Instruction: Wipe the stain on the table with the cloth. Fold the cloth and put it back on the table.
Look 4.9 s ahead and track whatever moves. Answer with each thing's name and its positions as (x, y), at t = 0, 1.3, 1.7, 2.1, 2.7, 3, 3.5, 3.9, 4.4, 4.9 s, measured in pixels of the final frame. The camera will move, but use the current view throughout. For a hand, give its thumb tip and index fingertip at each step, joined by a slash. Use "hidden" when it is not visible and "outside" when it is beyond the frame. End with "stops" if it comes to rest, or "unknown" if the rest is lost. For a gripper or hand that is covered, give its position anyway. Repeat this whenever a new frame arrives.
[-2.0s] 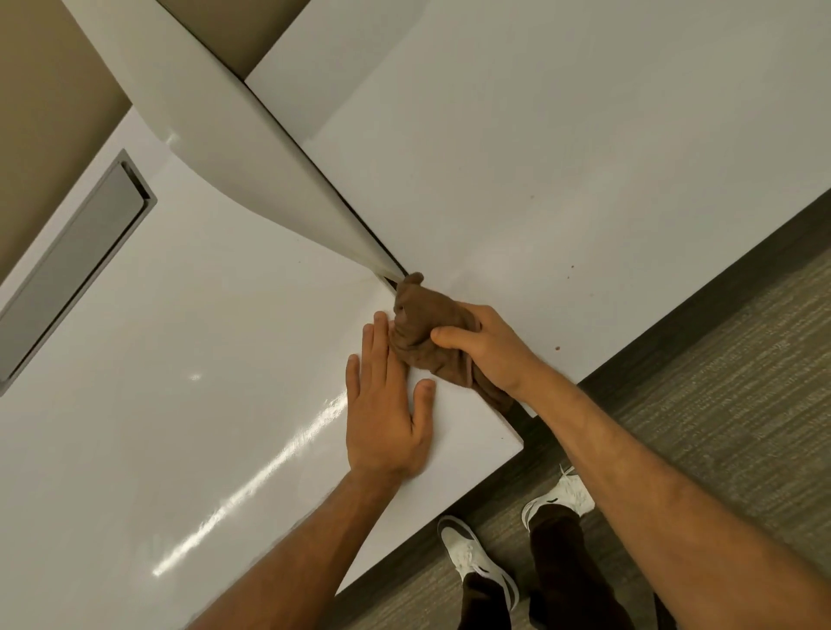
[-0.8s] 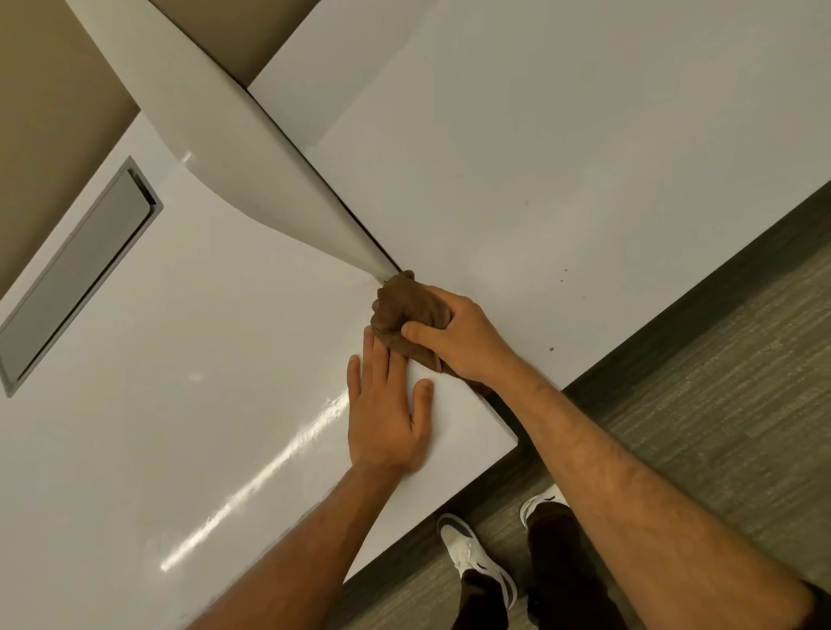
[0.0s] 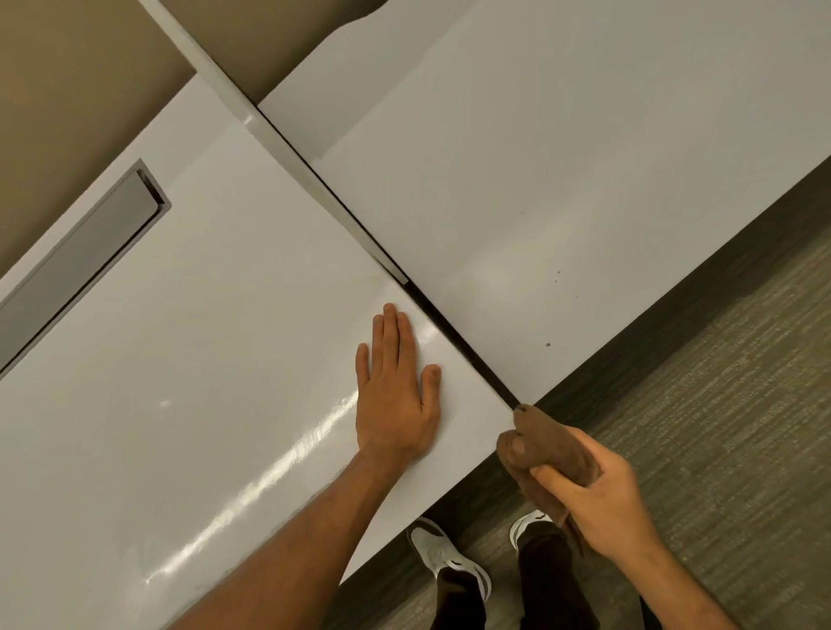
brown cloth: (545, 461) (345, 361) (228, 364) (149, 482) (297, 525) (453, 408) (416, 538) outside outside outside
left hand: (430, 362)/(398, 315) (169, 521)/(139, 484) (164, 522)/(127, 487) (78, 558)/(70, 522) (168, 554)/(137, 508) (173, 554)/(137, 508) outside/(103, 552) outside outside unknown
right hand: (531, 478)/(531, 430) (285, 364)/(312, 312) (171, 391)/(187, 343) (118, 551)/(93, 515) (296, 575)/(266, 525) (426, 415)/(445, 362) (390, 508)/(416, 461) outside outside outside

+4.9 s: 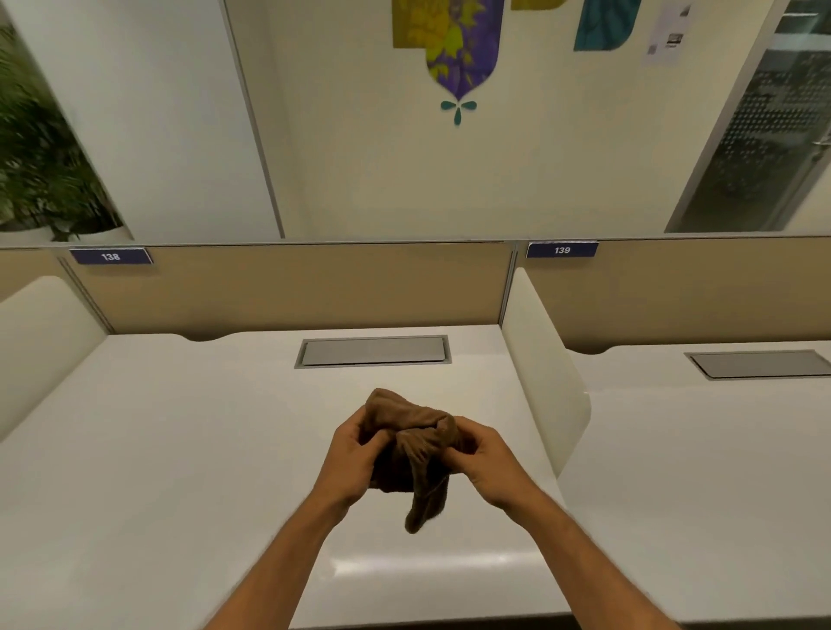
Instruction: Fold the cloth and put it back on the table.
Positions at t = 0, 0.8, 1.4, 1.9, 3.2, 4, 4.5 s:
brown cloth: (410, 449) (349, 412) (363, 405) (340, 394) (353, 406) (388, 358) (399, 393)
left hand: (386, 423)/(397, 404) (358, 373)/(364, 363) (360, 366)/(363, 348) (350, 354)/(352, 358) (323, 368)/(324, 377) (360, 311)/(360, 314) (362, 416)/(370, 414)
right hand: (436, 441)/(428, 420) (354, 405)/(373, 371) (373, 376)/(381, 368) (349, 389)/(358, 374) (391, 365)/(379, 362) (433, 308)/(425, 305) (445, 420)/(433, 412)

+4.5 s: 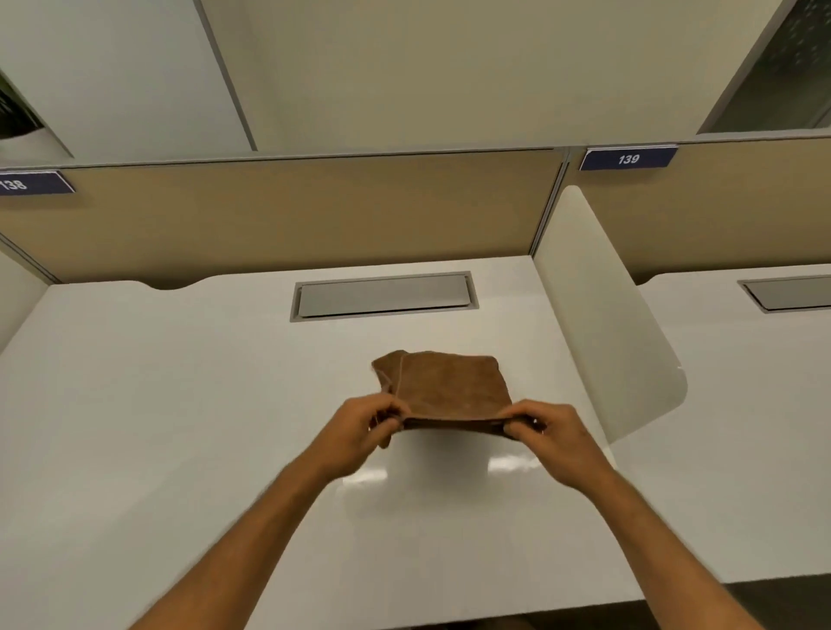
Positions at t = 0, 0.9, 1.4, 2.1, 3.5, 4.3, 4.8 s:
brown cloth: (444, 390) (436, 453) (441, 431) (437, 426) (403, 427) (437, 480) (435, 474)
left hand: (396, 421)/(408, 420) (379, 516)/(400, 511) (391, 392)/(397, 384) (429, 437)/(426, 428) (398, 491)/(387, 441) (404, 488)/(411, 484) (397, 490)/(377, 487)
right hand: (510, 426)/(496, 419) (501, 499)/(485, 495) (499, 389)/(490, 384) (476, 456)/(496, 437) (421, 469)/(427, 465) (469, 489)/(465, 492) (470, 472)/(487, 467)

